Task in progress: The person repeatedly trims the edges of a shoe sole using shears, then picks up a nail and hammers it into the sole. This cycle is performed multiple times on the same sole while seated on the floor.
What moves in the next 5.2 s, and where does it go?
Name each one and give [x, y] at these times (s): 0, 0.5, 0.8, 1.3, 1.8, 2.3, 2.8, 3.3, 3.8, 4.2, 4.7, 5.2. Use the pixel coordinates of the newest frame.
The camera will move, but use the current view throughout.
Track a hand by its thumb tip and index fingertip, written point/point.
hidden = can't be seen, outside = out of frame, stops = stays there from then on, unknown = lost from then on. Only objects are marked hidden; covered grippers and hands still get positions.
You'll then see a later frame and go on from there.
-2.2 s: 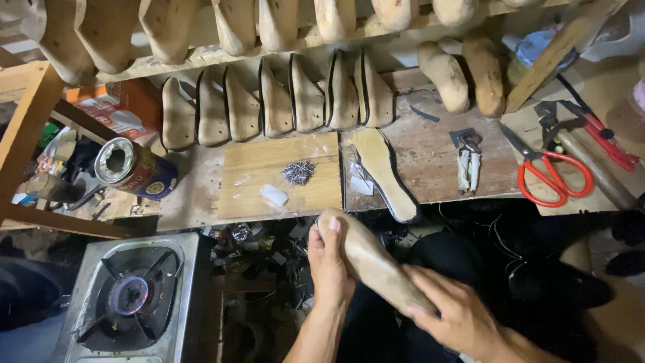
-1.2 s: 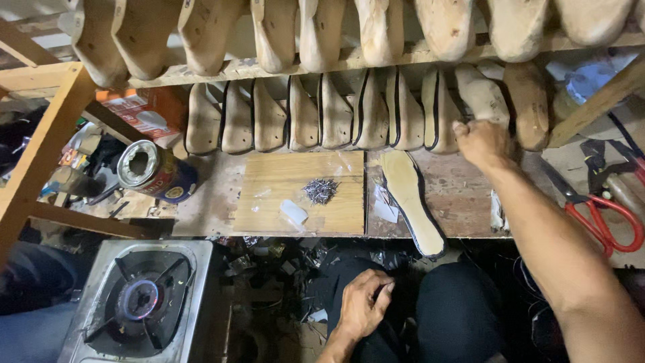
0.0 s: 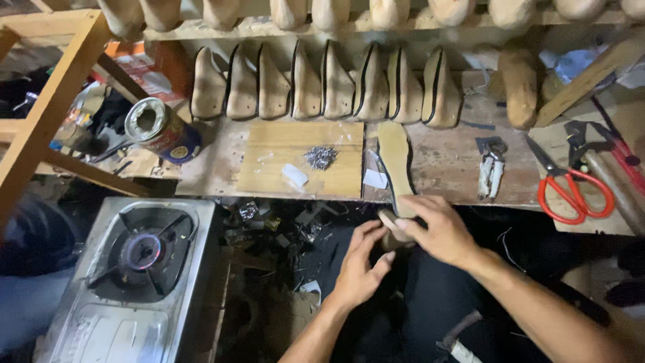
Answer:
pale wooden shoe last: [396, 228] [413, 227] [413, 227] hidden hidden hidden [473, 247] [469, 278] [411, 295] [394, 301] stops
tan insole with black edge: [397, 166] [397, 166] [397, 166] [397, 166] [397, 166] [397, 166] [397, 166] [397, 166] [397, 166] [385, 165] [481, 133] [501, 154]
left hand: [386, 258]/[381, 233] [391, 261]/[392, 241] [374, 242]/[376, 230] [395, 176]/[397, 166] [396, 186]/[394, 180] [393, 183]/[394, 176] [391, 176]/[393, 166] [431, 319]/[450, 266] [378, 315]/[391, 278] [394, 251]/[404, 225] [394, 217]/[394, 194] [422, 260]/[419, 229]
right hand: [403, 223]/[405, 199] [422, 207]/[423, 191] [449, 232]/[446, 223] [431, 223]/[432, 221] [459, 205]/[466, 201] [469, 205]/[477, 197] [480, 254]/[488, 234] [519, 257]/[517, 222] [397, 227]/[391, 199] [399, 187]/[395, 177] [520, 135]/[505, 127] [560, 180]/[586, 164]

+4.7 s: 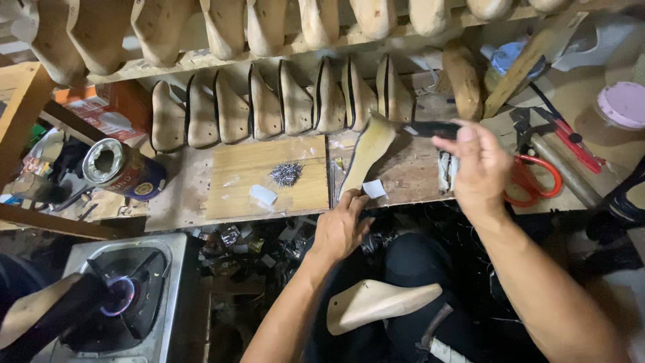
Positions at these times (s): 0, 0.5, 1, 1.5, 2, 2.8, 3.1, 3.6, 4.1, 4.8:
pale wooden shoe last: [379, 305] [379, 305] [391, 276] [376, 271] [370, 277] [377, 283] [378, 272] [382, 265] [391, 281] [391, 279]
tan insole with black edge: [435, 130] [453, 147] [399, 242] [415, 262] [396, 267] [377, 275] [383, 289] [389, 278] [398, 271] [399, 268]
left hand: [369, 222]/[366, 199] [398, 260]/[391, 230] [374, 297]/[383, 257] [348, 284]/[337, 254] [349, 286]/[338, 251] [347, 276]/[342, 264] [329, 288]/[326, 273] [343, 276]/[339, 265] [355, 266]/[350, 259] [359, 261]/[355, 255]
right hand: [466, 128]/[453, 122] [505, 166]/[525, 147] [402, 264]/[388, 246] [401, 275]/[394, 266] [372, 280]/[367, 266] [392, 285]/[388, 262] [433, 287]/[430, 261] [433, 267]/[436, 247] [321, 179]/[320, 174] [302, 165]/[305, 166]

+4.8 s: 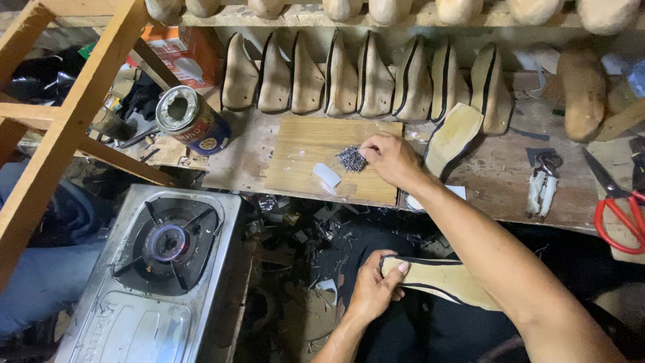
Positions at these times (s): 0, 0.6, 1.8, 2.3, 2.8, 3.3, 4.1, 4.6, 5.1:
pale wooden shoe last: [433, 290] [435, 292] [431, 289] [435, 290] [433, 289] [440, 288] [456, 291] [438, 289] [463, 288]
tan insole with black edge: [441, 280] [443, 282] [436, 281] [445, 280] [456, 278] [463, 275] stops
small metal nail: hidden [364, 148] [389, 251] [385, 250] [381, 255] [381, 258] hidden hidden hidden
left hand: [404, 265]/[399, 257] [404, 264]/[399, 256] [402, 263]/[396, 253] [400, 264]/[395, 251] [400, 262]/[396, 253] [401, 263]/[395, 251] [394, 265]/[395, 252] [396, 264]/[394, 254] [392, 259]/[391, 260]
right hand: [364, 152]/[365, 153] [370, 139]/[372, 139] [397, 254]/[395, 252] [392, 256]/[389, 246] [387, 254]/[384, 244] [382, 258]/[384, 248] [385, 263]/[384, 259] [380, 255]/[383, 250] [379, 263]/[380, 261]

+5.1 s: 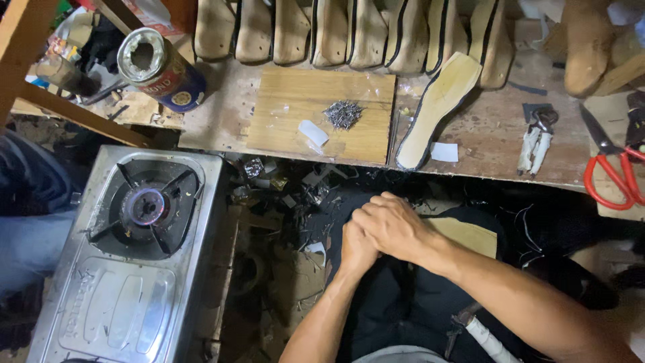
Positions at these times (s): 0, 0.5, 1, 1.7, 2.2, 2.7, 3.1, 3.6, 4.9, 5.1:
pale wooden shoe last: [448, 247] [418, 244] [420, 247] [414, 245] [421, 250] [431, 257] [422, 284] [405, 279] [411, 268] [416, 264]
tan insole with black edge: [448, 234] [428, 232] [432, 236] [434, 235] [426, 238] [440, 265] [424, 291] [402, 276] [409, 266] [417, 261]
hammer with white-wrapped handle: [481, 331] [481, 331] [478, 303] [442, 276] [462, 320] [475, 336] [493, 360] stops
left hand: [381, 221]/[380, 222] [390, 218]/[381, 210] [391, 221]/[382, 211] [388, 228]/[384, 214] [383, 223]/[378, 214] [379, 274]/[375, 259] [417, 300]/[415, 259] [398, 245]/[403, 239] [409, 228]/[410, 226] [426, 224]/[423, 215]
right hand: [367, 225]/[369, 223] [436, 267]/[438, 260] [461, 322]/[465, 296] [420, 285]/[425, 258] [474, 337]/[474, 317] [470, 278]/[471, 256] [431, 298]/[438, 259] [429, 231]/[431, 201] [407, 151]/[405, 147] [438, 207]/[431, 200]

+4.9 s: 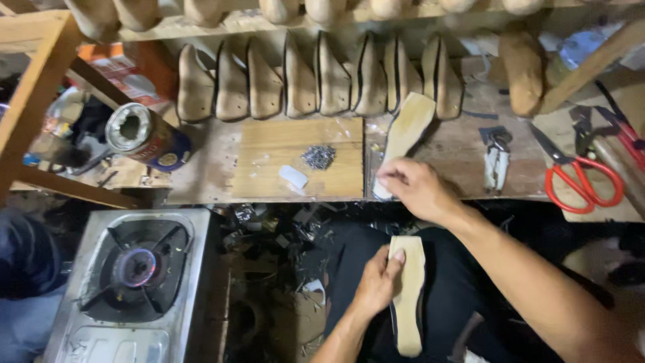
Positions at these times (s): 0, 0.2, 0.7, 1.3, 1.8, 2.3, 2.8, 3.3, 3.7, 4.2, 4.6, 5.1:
pale wooden shoe last: [409, 294] [413, 289] [408, 294] [407, 292] [408, 292] [408, 291] [408, 293] [409, 293] [409, 292] [403, 323] [391, 317] [402, 322]
tan insole with black edge: [407, 292] [414, 286] [408, 292] [407, 290] [408, 290] [408, 289] [408, 291] [409, 291] [411, 286] [401, 263] [385, 250] [382, 247]
hammer with white-wrapped handle: [470, 351] [470, 351] [470, 351] [470, 351] [470, 351] outside [493, 331] [470, 306] [466, 359] outside stops
red-handled shears: [573, 171] [573, 171] [573, 171] [573, 171] [573, 171] [573, 171] [573, 171] [573, 171] [573, 171] [560, 166] [549, 229] [453, 326]
small metal nail: hidden [414, 225] [417, 249] [416, 254] [410, 256] [411, 258] [408, 257] [412, 260] hidden hidden hidden hidden
left hand: [400, 254]/[402, 251] [416, 248]/[412, 240] [411, 254]/[408, 251] [410, 262]/[408, 245] [406, 260]/[411, 255] [407, 260]/[409, 257] [405, 260]/[410, 256] [407, 259]/[407, 249] [433, 287]/[408, 244] [408, 295]/[406, 280] [382, 260]/[390, 255] [365, 258]/[382, 253]
right hand: [386, 181]/[383, 177] [424, 229]/[417, 223] [424, 257]/[422, 249] [423, 256]/[423, 248] [413, 256]/[419, 245] outside/[474, 330] [452, 310]/[459, 292] [446, 312]/[450, 288] outside/[462, 342] [565, 190]/[567, 170] [537, 255]/[537, 233] [443, 337]/[450, 315]

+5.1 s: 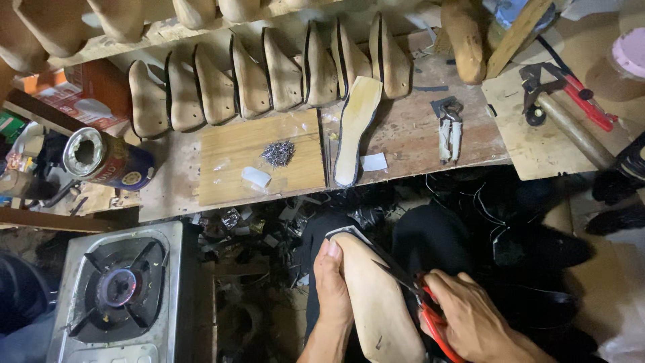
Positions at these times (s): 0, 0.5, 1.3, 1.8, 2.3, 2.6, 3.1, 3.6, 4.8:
pale wooden shoe last: [377, 300] [372, 307] [377, 307] [381, 308] [383, 312] [391, 324] [316, 278] [295, 268] [358, 263]
tan insole with black edge: [351, 232] [345, 241] [352, 249] [359, 248] [370, 253] [403, 266] [337, 245] [306, 241] hidden
red-handled shears: [423, 297] [419, 303] [421, 298] [423, 298] [425, 296] [427, 272] [429, 263] [416, 294] [459, 254]
left hand: [334, 245]/[352, 237] [325, 255]/[344, 243] [341, 263]/[356, 258] [353, 260]/[369, 252] [363, 266]/[377, 267] [391, 274]/[395, 244] [389, 288]/[386, 264] [359, 285]/[352, 262] [385, 321]/[380, 274]
right hand: [423, 309]/[427, 288] [423, 317]/[426, 300] [422, 310]/[428, 298] [419, 301]/[435, 300] [420, 301]/[433, 299] [413, 289]/[410, 272] [400, 272]/[388, 269] [407, 306]/[421, 293] [439, 265]/[425, 247]

